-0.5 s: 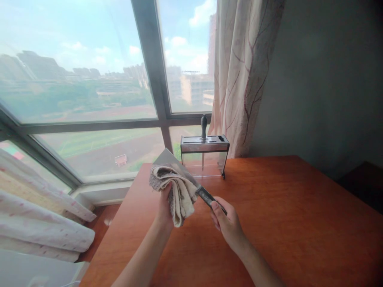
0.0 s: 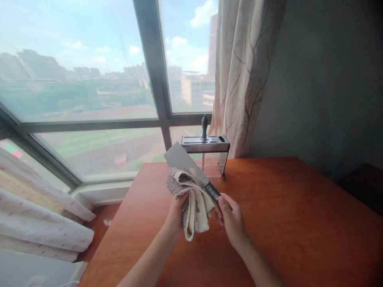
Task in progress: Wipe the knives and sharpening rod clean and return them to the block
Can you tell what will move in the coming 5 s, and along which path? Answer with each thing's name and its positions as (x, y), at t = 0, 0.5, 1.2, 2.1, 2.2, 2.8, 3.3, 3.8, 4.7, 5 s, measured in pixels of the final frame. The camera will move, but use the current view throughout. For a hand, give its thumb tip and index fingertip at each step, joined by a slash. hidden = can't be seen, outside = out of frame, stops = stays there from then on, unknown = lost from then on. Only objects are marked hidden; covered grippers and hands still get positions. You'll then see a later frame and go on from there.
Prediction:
steel cleaver with black handle: (193, 169) (195, 169) (187, 180) (187, 194) (189, 197) (201, 187) (198, 185) (203, 191) (219, 185) (223, 181)
folded gray and cream towel: (190, 198) (171, 189) (172, 189) (157, 183) (150, 182) (153, 184) (176, 188) (188, 199) (191, 221) (195, 231)
left hand: (191, 192)/(194, 189) (165, 184)/(172, 183) (169, 181)/(173, 178) (155, 177)/(160, 172) (148, 176)/(153, 170) (142, 179)/(150, 172) (178, 185)/(183, 185) (189, 192)/(194, 187) (198, 214)/(203, 193) (201, 233)/(211, 210)
right hand: (220, 197)/(219, 211) (220, 207)/(217, 191) (208, 223)/(197, 206) (214, 231)/(205, 215) (218, 235)/(210, 217) (243, 214)/(234, 223) (228, 212)/(222, 217) (219, 193)/(211, 202) (238, 145)/(236, 153) (247, 143)/(244, 150)

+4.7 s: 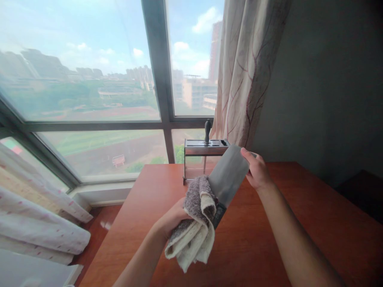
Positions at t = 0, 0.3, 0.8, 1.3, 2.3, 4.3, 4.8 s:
steel cleaver with black handle: (223, 187) (226, 184) (228, 179) (227, 171) (200, 209) (202, 221) (217, 209)
folded gray and cream towel: (194, 223) (198, 233) (200, 225) (187, 200) hidden (170, 193) (168, 190)
left hand: (202, 216)/(206, 196) (205, 235)/(214, 213) (206, 217)/(209, 203) (187, 193)/(192, 189) unknown
right hand: (242, 149)/(240, 157) (250, 147)/(247, 154) (257, 146)/(254, 151) (267, 158)/(259, 164) (207, 227)/(208, 240) (225, 251)/(223, 266) (245, 233)/(243, 254)

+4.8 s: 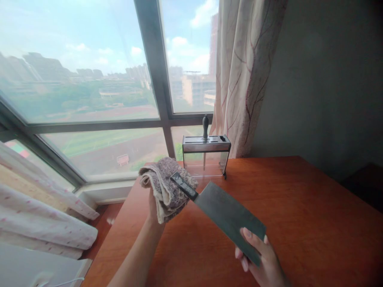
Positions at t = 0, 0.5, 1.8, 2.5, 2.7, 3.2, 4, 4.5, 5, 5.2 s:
steel cleaver with black handle: (215, 206) (210, 208) (205, 209) (207, 191) (208, 193) (208, 194) (215, 206) (217, 205) (218, 212) (221, 206)
folded gray and cream towel: (166, 188) (174, 186) (172, 182) (188, 199) (184, 193) (186, 194) (175, 185) (172, 182) (178, 186) (179, 187)
left hand: (157, 178)/(167, 171) (159, 177)/(169, 171) (163, 182)/(170, 174) (182, 191)/(195, 187) (180, 190)/(190, 185) (182, 191)/(190, 186) (169, 187)/(174, 179) (174, 187)/(174, 186) (177, 184)/(174, 178) (178, 185)/(175, 178)
right hand: (244, 229)/(241, 250) (231, 231)/(226, 247) (224, 239)/(220, 247) (225, 212)/(221, 220) (226, 216)/(222, 222) (225, 217)/(221, 224) (233, 232)/(227, 238) (240, 232)/(234, 249) (243, 242)/(242, 247) (248, 225)/(246, 238)

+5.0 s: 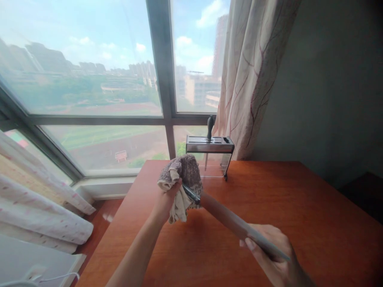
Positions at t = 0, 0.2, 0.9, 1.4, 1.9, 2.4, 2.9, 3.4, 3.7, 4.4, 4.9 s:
steel cleaver with black handle: (221, 212) (224, 206) (227, 202) (234, 200) (235, 199) (233, 197) (230, 197) (219, 201) (216, 197) (217, 203) (227, 201)
folded gray and cream towel: (181, 184) (181, 185) (191, 188) (199, 193) (199, 193) (190, 188) (189, 185) (176, 185) (185, 190) (169, 176) (193, 189)
left hand: (180, 182)/(177, 176) (181, 183)/(178, 176) (191, 191)/(193, 176) (202, 209)/(208, 182) (206, 210)/(208, 182) (197, 203)/(200, 177) (194, 199)/(195, 175) (172, 179)/(178, 175) (183, 184)/(192, 179) (178, 187)/(175, 188) (204, 205)/(199, 179)
right hand: (247, 244)/(245, 248) (252, 227)/(249, 239) (256, 214)/(256, 223) (261, 212)/(260, 226) (261, 211)/(262, 224) (260, 211)/(262, 224) (258, 212)/(260, 225) (248, 216)/(250, 226) (239, 220)/(234, 225) (241, 231)/(233, 236) (244, 223)/(237, 224)

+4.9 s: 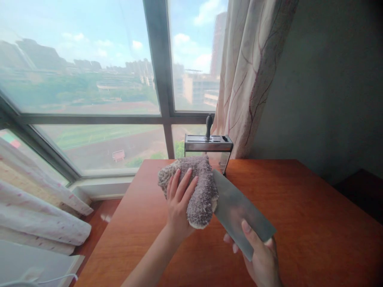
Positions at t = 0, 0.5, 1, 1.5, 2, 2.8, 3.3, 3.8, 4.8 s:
steel cleaver with black handle: (226, 200) (222, 199) (229, 196) (205, 207) (214, 198) (206, 203) (204, 208) (210, 206) (229, 207)
folded gray and cream towel: (191, 188) (186, 180) (202, 188) (176, 181) (176, 188) (173, 189) (167, 193) (173, 194) (184, 195)
left hand: (203, 204)/(198, 179) (193, 192)/(185, 172) (207, 203)/(196, 179) (173, 178)/(172, 174) (170, 182)/(176, 175) (169, 182)/(175, 175) (169, 194)/(175, 182) unknown
right hand: (243, 221)/(236, 223) (241, 223)/(233, 229) (241, 219)/(236, 219) (225, 235)/(217, 246) (239, 218)/(237, 227) (226, 228)/(218, 239) (228, 224)/(231, 239) (233, 229)/(229, 245) (261, 226)/(258, 221)

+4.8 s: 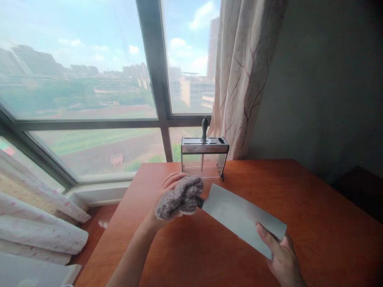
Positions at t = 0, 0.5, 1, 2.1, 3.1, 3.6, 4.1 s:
steel cleaver with black handle: (226, 209) (226, 207) (226, 207) (223, 206) (227, 208) (230, 199) (218, 196)
folded gray and cream towel: (181, 198) (189, 200) (182, 190) (175, 193) (188, 199) (171, 191) (191, 205)
left hand: (189, 204)/(192, 186) (192, 206)/(200, 188) (177, 198)/(184, 175) (184, 197)/(195, 186) (197, 206)/(202, 194) (175, 191)/(173, 180) (190, 196)/(192, 195)
right hand: (258, 227)/(255, 222) (253, 222)/(249, 221) (253, 227)/(251, 235) (247, 227)/(249, 243) (249, 226)/(253, 245) (258, 222)/(255, 224) (238, 219)/(233, 219)

